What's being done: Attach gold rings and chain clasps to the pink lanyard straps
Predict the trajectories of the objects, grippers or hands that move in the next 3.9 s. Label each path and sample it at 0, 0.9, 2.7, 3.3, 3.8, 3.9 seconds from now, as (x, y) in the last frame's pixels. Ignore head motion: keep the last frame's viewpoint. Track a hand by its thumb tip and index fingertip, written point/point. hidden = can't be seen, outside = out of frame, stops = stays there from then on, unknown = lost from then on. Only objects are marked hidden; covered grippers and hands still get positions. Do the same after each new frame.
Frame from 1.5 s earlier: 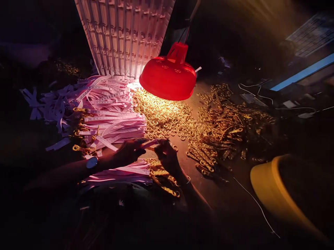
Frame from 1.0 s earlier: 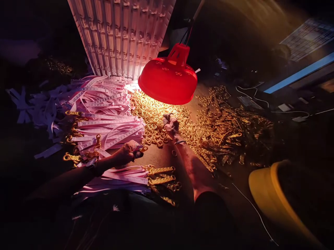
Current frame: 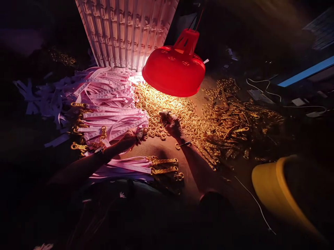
pink lanyard strap: (133, 141) (131, 145) (126, 153) (130, 152) (133, 151) (133, 150)
gold chain clasp: (144, 132) (146, 134) (147, 136) stops
gold ring: (163, 117) (149, 134) hidden (150, 134) stops
right hand: (162, 118)/(159, 116) (150, 133)/(146, 132) unknown

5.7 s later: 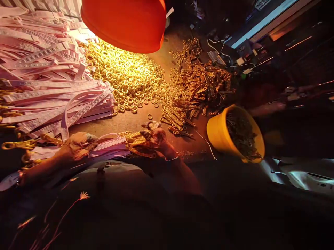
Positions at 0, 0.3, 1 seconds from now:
pink lanyard strap: (104, 143) (89, 145) (89, 145)
pink lanyard strap: hidden (96, 102) (75, 111)
left hand: (98, 143)/(99, 142) (94, 108)/(95, 101) (98, 83)/(97, 83)

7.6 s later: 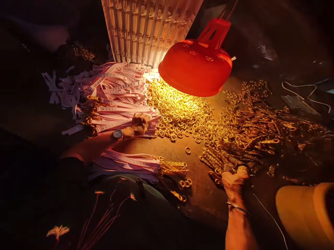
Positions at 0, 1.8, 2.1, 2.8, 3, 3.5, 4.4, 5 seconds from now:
pink lanyard strap: (149, 122) (138, 142) (142, 139) (144, 135) (146, 135) (145, 141) (141, 145) (141, 145)
gold chain clasp: (230, 169) (150, 133) (153, 133) (153, 132) (157, 131) (157, 135) (157, 136) (158, 129)
gold ring: hidden hidden hidden (178, 116) (167, 128) (161, 135) stops
left hand: (149, 127)/(153, 122) (153, 137)/(151, 140) (154, 137)/(150, 142) (157, 132)/(154, 138) (161, 131)/(154, 138) (154, 139)/(155, 143) (159, 137)/(154, 141) (161, 126)/(159, 130)

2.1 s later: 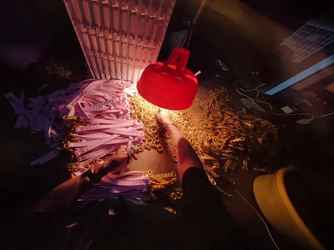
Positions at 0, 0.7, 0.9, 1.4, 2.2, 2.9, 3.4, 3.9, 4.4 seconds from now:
pink lanyard strap: (127, 156) (128, 153) (131, 152) (131, 158) (127, 164) (126, 163) (125, 168) (126, 163) (115, 182)
gold chain clasp: (138, 148) (137, 147) (142, 145) (143, 148) (143, 149) (142, 143) (144, 145) (142, 147) (143, 167)
gold ring: hidden (160, 128) (151, 141) (146, 149) (145, 150) (145, 148) (146, 146) (144, 147) hidden
left hand: (139, 153)/(136, 158) (141, 148)/(139, 153) (145, 147)/(139, 154) (140, 155)/(141, 158) (144, 152)/(139, 157) (145, 140)/(144, 143) (147, 146)/(139, 149) (146, 151)/(140, 153) (142, 169)/(135, 171)
right hand: (155, 111)/(158, 110) (154, 130)/(153, 129) (150, 142)/(148, 138) (144, 147)/(145, 151) (143, 148)/(144, 153) (158, 134)/(158, 136) (148, 142)/(143, 147) (145, 142)/(145, 148) (135, 175)/(141, 171)

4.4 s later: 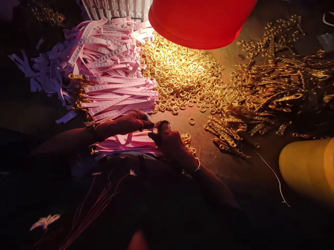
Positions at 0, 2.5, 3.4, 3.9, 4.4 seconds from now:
pink lanyard strap: hidden (139, 104) (139, 117) (136, 117) (145, 112)
gold chain clasp: (157, 127) (177, 138) hidden hidden hidden
gold chain clasp: hidden (223, 106) (153, 108) (151, 105) (160, 101)
left hand: (157, 126)/(150, 128) (143, 106)/(144, 106) (153, 111)/(154, 110) (154, 107)/(153, 109) (171, 102)/(164, 104)
right hand: (149, 132)/(155, 129) (210, 114)/(211, 105) unknown

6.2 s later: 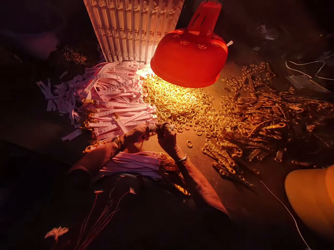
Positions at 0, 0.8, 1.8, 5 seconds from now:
pink lanyard strap: (136, 144) (141, 144) (133, 160) (128, 157)
gold chain clasp: (157, 128) (158, 131) (157, 151) (170, 155)
left hand: (156, 130)/(151, 134) (158, 131)/(154, 134) (155, 150)/(148, 152) unknown
right hand: (156, 128)/(158, 130) (160, 127)/(161, 132) (148, 157)/(153, 155) (254, 138)/(255, 129)

